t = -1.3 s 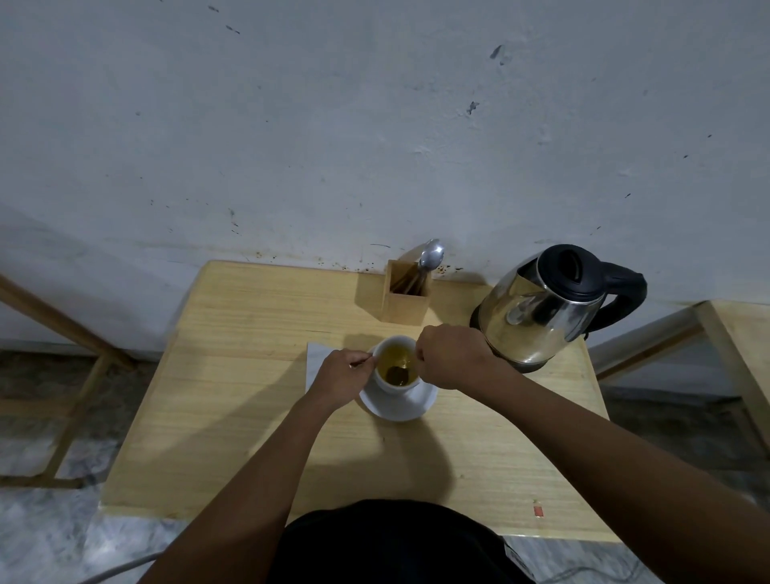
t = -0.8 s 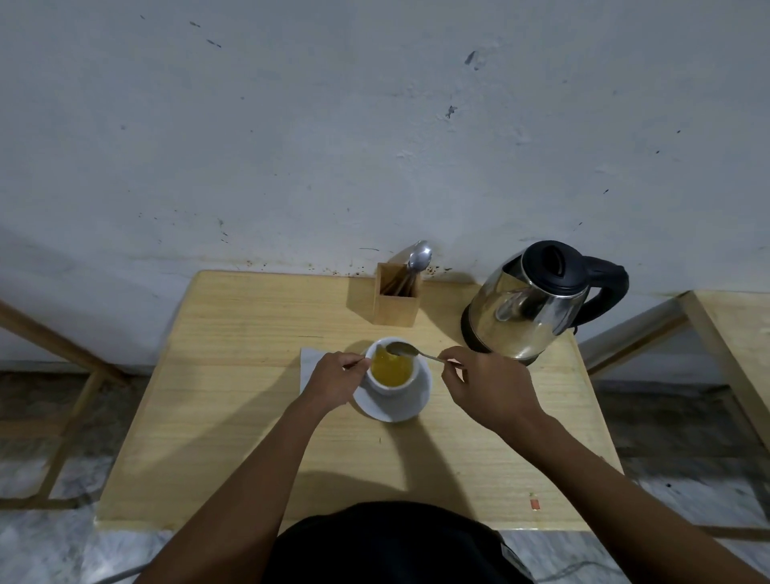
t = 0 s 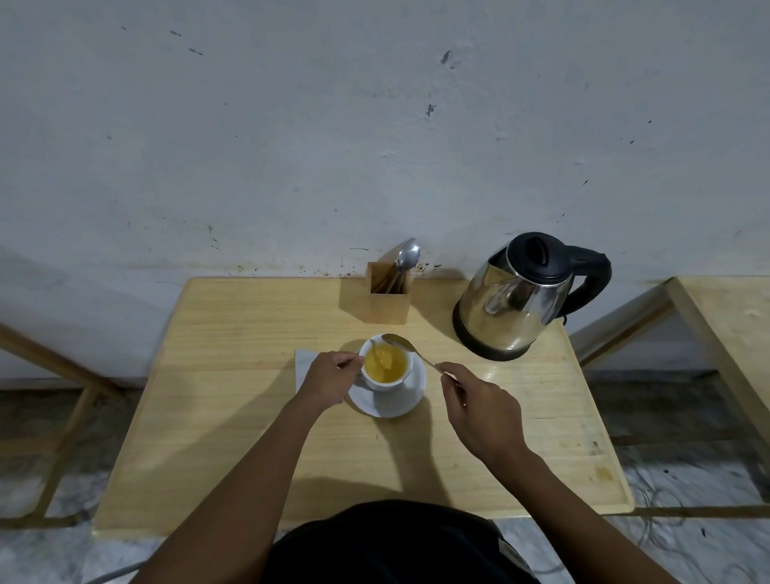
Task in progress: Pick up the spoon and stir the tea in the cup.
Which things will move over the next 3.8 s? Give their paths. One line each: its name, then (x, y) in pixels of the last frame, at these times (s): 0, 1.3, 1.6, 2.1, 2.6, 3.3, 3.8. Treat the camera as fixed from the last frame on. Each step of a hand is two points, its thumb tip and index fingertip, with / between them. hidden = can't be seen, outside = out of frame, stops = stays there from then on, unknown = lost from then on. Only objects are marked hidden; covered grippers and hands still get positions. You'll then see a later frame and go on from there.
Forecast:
metal spoon: (421, 356) (422, 361) (423, 360) (464, 364) (446, 378) stops
right hand: (448, 379)/(438, 363) (448, 389)/(439, 374) (456, 383)/(445, 369) (477, 391)/(466, 394) (457, 398)/(455, 402) (449, 402)/(449, 406) (444, 382)/(444, 383)

